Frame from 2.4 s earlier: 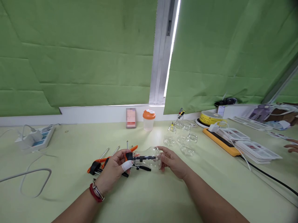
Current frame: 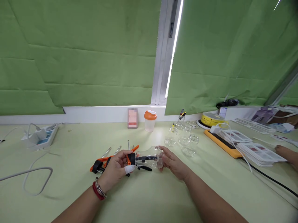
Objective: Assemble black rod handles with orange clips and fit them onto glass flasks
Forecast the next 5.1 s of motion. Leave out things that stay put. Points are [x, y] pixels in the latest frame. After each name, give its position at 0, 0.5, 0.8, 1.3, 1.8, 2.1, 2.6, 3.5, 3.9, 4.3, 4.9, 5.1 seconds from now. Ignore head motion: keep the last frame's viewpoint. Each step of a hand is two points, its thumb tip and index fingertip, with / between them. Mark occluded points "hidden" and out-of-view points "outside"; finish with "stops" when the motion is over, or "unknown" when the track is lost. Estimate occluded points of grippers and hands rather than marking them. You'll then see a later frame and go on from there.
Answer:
black rod handle with orange clip: [135, 159] [134, 158] [134, 158] [134, 159] [128, 155] [134, 159] [153, 140] [136, 131] stops
clear glass flask: [154, 158] [153, 157] [153, 158] [153, 159] [146, 165] [146, 169] [157, 152] [136, 142] stops
black rod handle with orange clip: [138, 166] [138, 166] [138, 166] [138, 166] [138, 166] [138, 166] [138, 166] [138, 166] [138, 166] [136, 172] [135, 173] [134, 169]
clear glass flask: [171, 138] [171, 138] [171, 138] [171, 138] [171, 138] [171, 138] [171, 138] [171, 138] [171, 138] [168, 137] [165, 137] [160, 144]
left hand: [136, 166]/[134, 154] [136, 165]/[134, 154] [136, 166]/[135, 154] [136, 166]/[135, 154] [141, 167]/[143, 156] [143, 174]/[146, 159] [135, 171]/[138, 156] [136, 178]/[139, 162] [139, 181]/[140, 163] [138, 175]/[141, 165] [134, 177]/[139, 169] [132, 173]/[138, 162]
right hand: [162, 155]/[156, 148] [161, 157]/[156, 146] [160, 156]/[155, 148] [160, 154]/[153, 151] [156, 165]/[147, 157] [150, 184]/[147, 155] [155, 159]/[157, 146] [138, 147]/[141, 136] [142, 144]/[144, 135] [165, 137]/[175, 128] [160, 142]/[169, 135] [158, 149]/[163, 140]

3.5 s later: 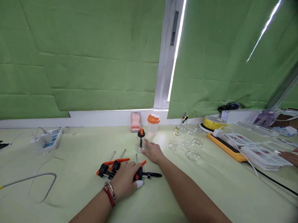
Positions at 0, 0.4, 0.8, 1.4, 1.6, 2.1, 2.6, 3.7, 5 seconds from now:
black rod handle with orange clip: [141, 174] [141, 174] [147, 175] [145, 176] [144, 172] [135, 159] [138, 157] [148, 163] [143, 168]
clear glass flask: [175, 142] [175, 142] [172, 141] [169, 140] [165, 147] [164, 157] [169, 154] [160, 164] [158, 172]
left hand: [143, 182]/[144, 166] [146, 185]/[146, 167] [144, 179]/[147, 169] [141, 181]/[145, 173] [138, 176]/[144, 166] [135, 164]/[133, 153] [137, 161]/[134, 150] [144, 170]/[142, 158] [132, 155]/[138, 162]
right hand: [143, 150]/[145, 139] [146, 148]/[148, 139] [169, 140]/[179, 131] [164, 146]/[172, 139] [162, 153]/[167, 144] [162, 169]/[162, 152] [172, 164]/[169, 147] [162, 178]/[156, 153] [155, 189]/[158, 161]

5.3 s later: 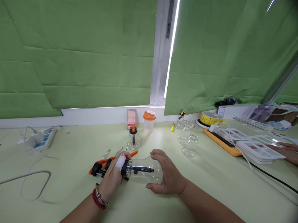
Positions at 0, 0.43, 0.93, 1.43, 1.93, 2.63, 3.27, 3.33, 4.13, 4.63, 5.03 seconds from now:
clear glass flask: [149, 170] [150, 169] [149, 167] [147, 162] [146, 161] [146, 164] [146, 159] [146, 158] [147, 162] [147, 161] [147, 159]
right hand: [149, 187]/[152, 157] [150, 180]/[150, 156] [151, 162]/[150, 151] [151, 168]/[149, 147] [153, 168]/[150, 146] [155, 157]/[147, 153] [153, 162]/[150, 145] [153, 166]/[151, 145] [154, 160]/[148, 151] [155, 161]/[150, 148] [154, 167]/[151, 146]

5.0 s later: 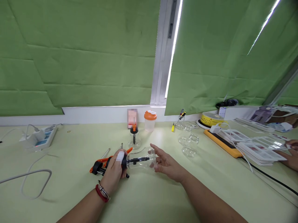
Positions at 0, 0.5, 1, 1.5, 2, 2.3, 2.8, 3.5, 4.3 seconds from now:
right hand: [155, 166]/[151, 145] [156, 157]/[149, 148] [156, 155]/[147, 152] [155, 161]/[149, 148] [155, 165]/[150, 147] [155, 163]/[149, 148] [155, 159]/[149, 149] [155, 155]/[149, 150] [155, 155]/[148, 151]

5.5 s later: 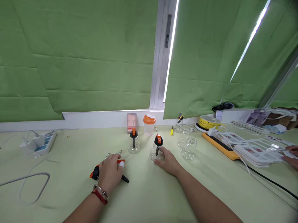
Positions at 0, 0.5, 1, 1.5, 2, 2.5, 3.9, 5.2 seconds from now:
black rod handle with orange clip: [115, 172] [131, 173] [133, 176] [133, 174] [131, 169] [130, 165] [129, 167] [129, 171]
clear glass flask: [189, 150] [189, 150] [189, 150] [185, 144] [169, 149] [159, 160] [148, 169] [150, 169]
left hand: [121, 162]/[122, 160] [133, 170]/[133, 168] [137, 180]/[137, 165] [134, 181]/[134, 173] [132, 174]/[134, 167] [131, 170]/[132, 161] [123, 157]/[132, 162] [129, 157]/[129, 170]

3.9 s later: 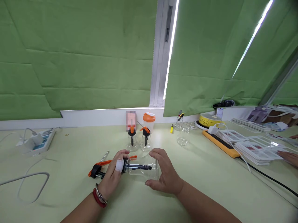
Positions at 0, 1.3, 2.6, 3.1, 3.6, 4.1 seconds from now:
left hand: [122, 156]/[131, 160] [128, 155]/[128, 169] [128, 156]/[127, 167] [125, 155]/[124, 166] [125, 155]/[125, 166] unknown
right hand: [146, 184]/[150, 155] [150, 175]/[149, 156] [157, 155]/[147, 157] [153, 171]/[148, 151] [155, 156]/[149, 168] [152, 169]/[148, 151]

